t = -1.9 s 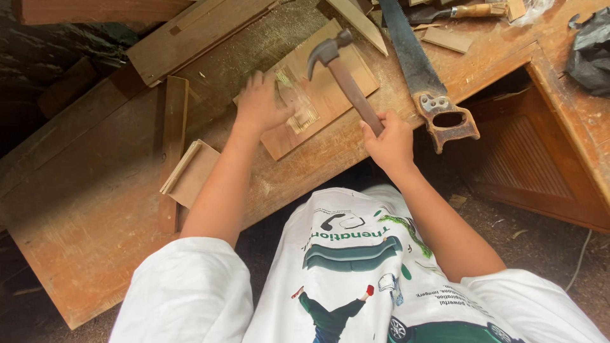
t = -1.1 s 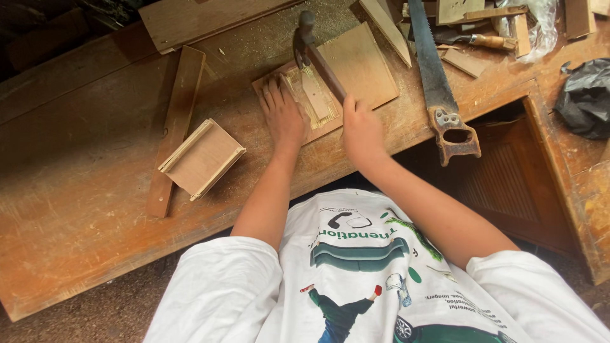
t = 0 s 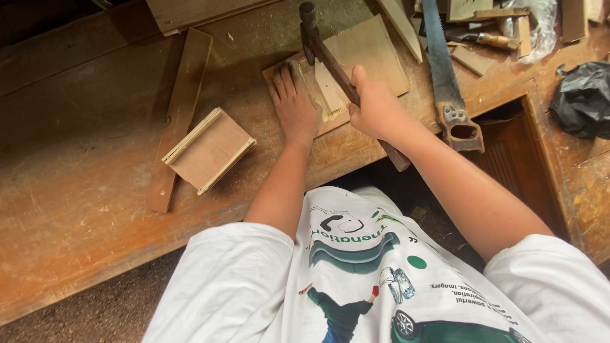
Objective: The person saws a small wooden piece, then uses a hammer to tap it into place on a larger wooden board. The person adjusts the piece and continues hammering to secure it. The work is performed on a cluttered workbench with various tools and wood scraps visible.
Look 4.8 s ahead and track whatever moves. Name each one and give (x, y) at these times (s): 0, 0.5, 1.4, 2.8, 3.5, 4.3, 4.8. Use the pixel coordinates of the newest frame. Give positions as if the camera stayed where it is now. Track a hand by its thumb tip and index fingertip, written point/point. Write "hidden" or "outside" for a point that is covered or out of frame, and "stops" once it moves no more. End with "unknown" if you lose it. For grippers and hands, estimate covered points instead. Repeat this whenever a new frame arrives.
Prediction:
claw hammer with wooden handle: (335, 71) (340, 61) (333, 67) (365, 82) (364, 110) (368, 114) (361, 114)
rectangular plywood board with rough patch: (335, 77) (331, 79) (333, 80) (331, 76) (326, 94) (323, 95) (316, 94)
left hand: (309, 101)/(289, 64) (308, 98)/(292, 63) (303, 99)/(289, 70) (304, 84)/(295, 64) (262, 40)/(254, 37) (315, 107)/(292, 103) (300, 110)/(282, 97)
right hand: (349, 107)/(356, 85) (355, 91)/(360, 64) (346, 112)/(354, 103) (375, 136)/(382, 131) (372, 151)/(376, 149) (369, 159)/(375, 150) (372, 160)/(376, 150)

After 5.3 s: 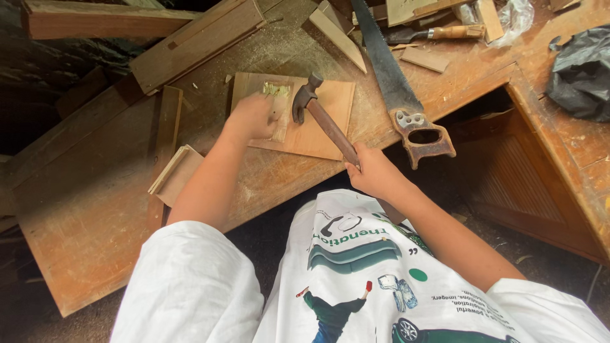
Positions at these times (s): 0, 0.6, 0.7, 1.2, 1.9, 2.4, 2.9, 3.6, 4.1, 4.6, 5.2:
claw hammer with wooden handle: (328, 126) (338, 120) (338, 122) (342, 127) (319, 130) (316, 114) (356, 107) (353, 124) (336, 115) (317, 120) (300, 135)
rectangular plywood board with rough patch: (292, 115) (290, 102) (293, 97) (289, 109) (266, 114) (275, 129) (285, 134) (285, 131) (281, 125) (286, 123) (284, 127)
left hand: (275, 121)/(266, 109) (281, 101)/(277, 116) (280, 101)/(277, 117) (281, 114)/(267, 102) (289, 135)/(278, 119) (287, 110)/(280, 121) (279, 106)/(258, 115) (275, 144)/(248, 159) (279, 168)/(266, 181) (296, 165)/(300, 179) (305, 177)/(311, 183)
right hand: (348, 164)/(355, 156) (351, 162)/(359, 155) (351, 164)/(358, 158) (353, 163)/(360, 155) (350, 167)/(356, 160) (340, 153)/(346, 149) (369, 149)/(374, 150) (365, 159)/(372, 163) (351, 146)/(361, 149) (354, 143)/(362, 117) (324, 173)/(325, 178)

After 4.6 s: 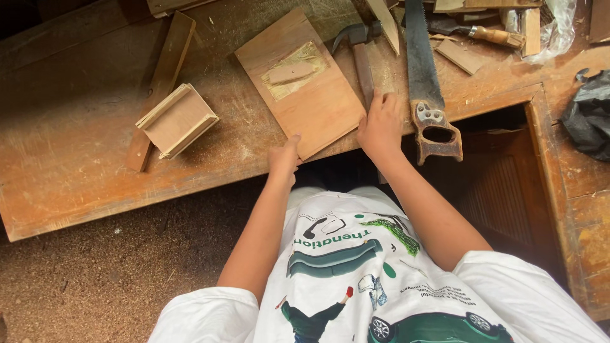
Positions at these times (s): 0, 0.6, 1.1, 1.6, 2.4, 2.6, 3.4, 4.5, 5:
claw hammer with wooden handle: (365, 74) (345, 88) stops
rectangular plywood board with rough patch: (299, 85) (298, 89) (301, 95) (313, 97) (312, 105) (312, 103) (312, 103) (302, 76) (300, 77)
left hand: (299, 134)/(299, 149) (306, 147)/(310, 154) (310, 149)/(316, 164) (324, 151)/(324, 174) (323, 158)/(327, 172) (323, 159)/(327, 172) (324, 159)/(328, 173) (305, 70)/(291, 50) (300, 73)/(289, 61)
right hand: (364, 119)/(377, 92) (327, 145)/(326, 150) (331, 152)/(329, 159) (336, 148)/(340, 159) (333, 155)/(336, 165) (333, 155)/(335, 166) (335, 155)/(339, 167) (331, 131)/(344, 147) (332, 102)/(356, 66)

